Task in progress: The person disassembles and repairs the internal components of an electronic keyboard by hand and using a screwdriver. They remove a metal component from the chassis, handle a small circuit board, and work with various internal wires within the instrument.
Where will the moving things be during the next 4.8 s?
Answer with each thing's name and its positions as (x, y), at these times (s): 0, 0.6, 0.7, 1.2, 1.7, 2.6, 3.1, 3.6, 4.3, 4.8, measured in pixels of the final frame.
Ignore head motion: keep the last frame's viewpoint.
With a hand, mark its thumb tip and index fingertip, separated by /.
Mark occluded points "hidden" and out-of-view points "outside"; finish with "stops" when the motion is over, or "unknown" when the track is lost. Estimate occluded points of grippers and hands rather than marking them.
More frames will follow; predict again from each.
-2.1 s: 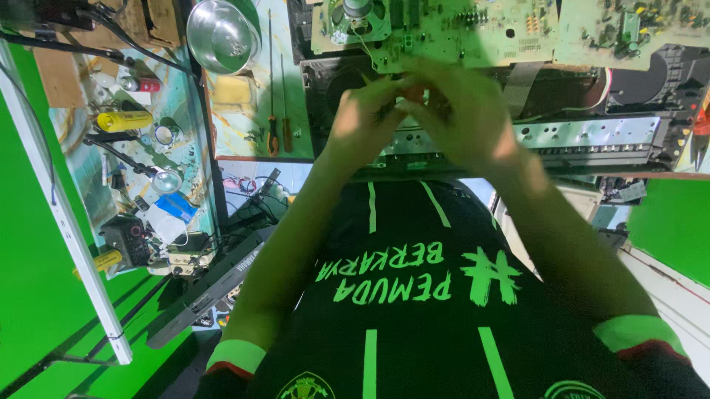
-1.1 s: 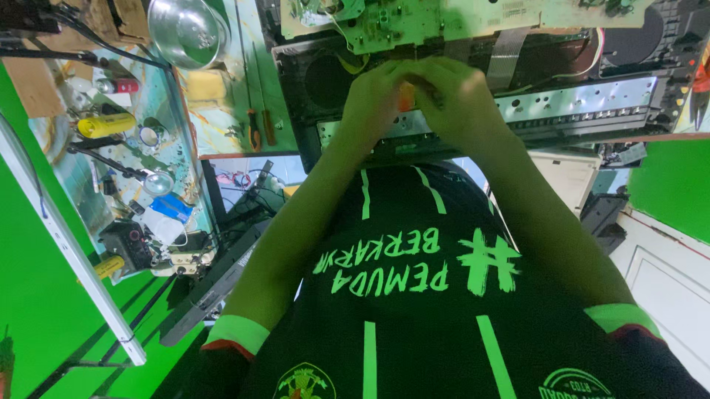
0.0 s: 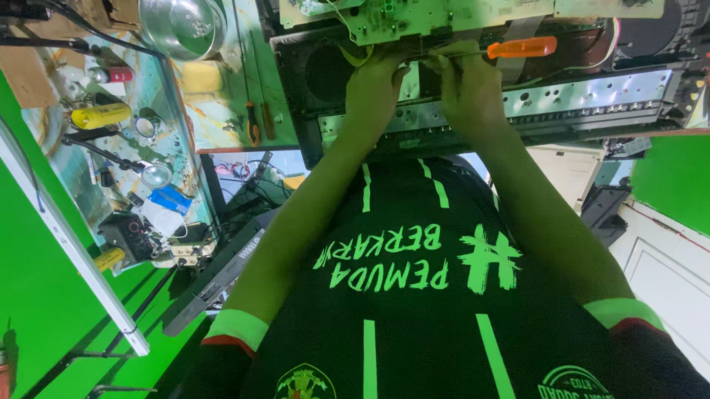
orange-handled screwdriver: (499, 50) (499, 53) (498, 55) (458, 56) (434, 54) (422, 56) (414, 58) (328, 94) (358, 120) (367, 117)
left hand: (407, 69)/(404, 56) (408, 66)/(405, 52) (407, 67)/(402, 58) (404, 67)/(405, 55) (449, 64)/(451, 31) (427, 62)/(438, 43) (425, 59)/(434, 53) (339, 91)/(352, 80) (358, 125)/(350, 111) (355, 122)/(357, 110)
right hand: (445, 63)/(445, 55) (444, 64)/(443, 58) (446, 67)/(444, 61) (425, 65)/(426, 61) (423, 71)/(426, 56) (438, 61)/(424, 41) (420, 80)/(423, 41) (429, 107)/(424, 91) (449, 121)/(435, 112) (430, 110)/(423, 108)

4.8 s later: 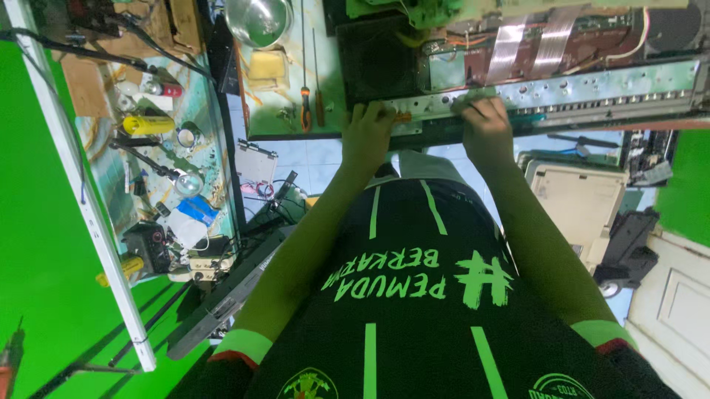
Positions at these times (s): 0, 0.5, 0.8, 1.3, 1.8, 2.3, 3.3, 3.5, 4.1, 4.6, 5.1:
left hand: (391, 123)/(394, 112) (401, 119)/(400, 113) (361, 114)/(355, 120) (304, 96)/(303, 81) (314, 96)/(309, 69) (308, 99)/(303, 72) (426, 97)/(432, 103) (433, 89)/(440, 103) (418, 116)/(429, 94) (423, 107)/(439, 75) (420, 102)/(431, 76)
right hand: (464, 111)/(457, 109) (447, 105)/(448, 101) (410, 98)/(410, 90) (339, 88)/(341, 72) (323, 92)/(325, 83) (318, 85)/(319, 76) (439, 96)/(434, 87) (456, 95)/(448, 89) (441, 90)/(440, 85) (443, 82)/(454, 77) (450, 88)/(450, 78)

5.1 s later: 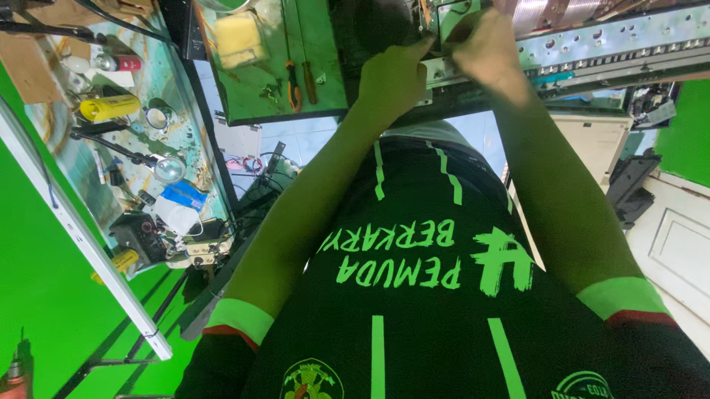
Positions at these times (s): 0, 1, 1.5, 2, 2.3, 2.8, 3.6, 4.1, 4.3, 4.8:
left hand: (421, 63)/(432, 31) (413, 73)/(428, 39) (415, 74)/(427, 39) (415, 81)/(430, 41) (414, 82)/(431, 42) (431, 76)/(440, 43) (434, 75)/(438, 47) (431, 74)/(440, 40) (423, 71)/(431, 40) (404, 79)/(404, 53)
right hand: (454, 44)/(454, 31) (446, 64)/(453, 53) (447, 61)/(448, 52) (446, 65)/(447, 49) (450, 68)/(455, 45) (445, 66)/(446, 45) (443, 67)/(447, 49) (441, 71)/(445, 46) (444, 67)/(454, 41) (440, 67)/(445, 49)

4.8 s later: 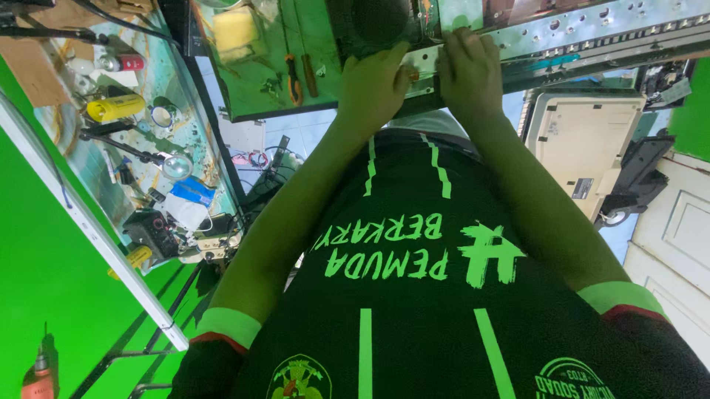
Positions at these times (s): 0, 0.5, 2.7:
left hand: (406, 67)/(405, 40) (416, 71)/(413, 49) (420, 48)/(447, 11)
right hand: (442, 54)/(447, 34) (443, 52)/(451, 25) (442, 30)/(450, 24)

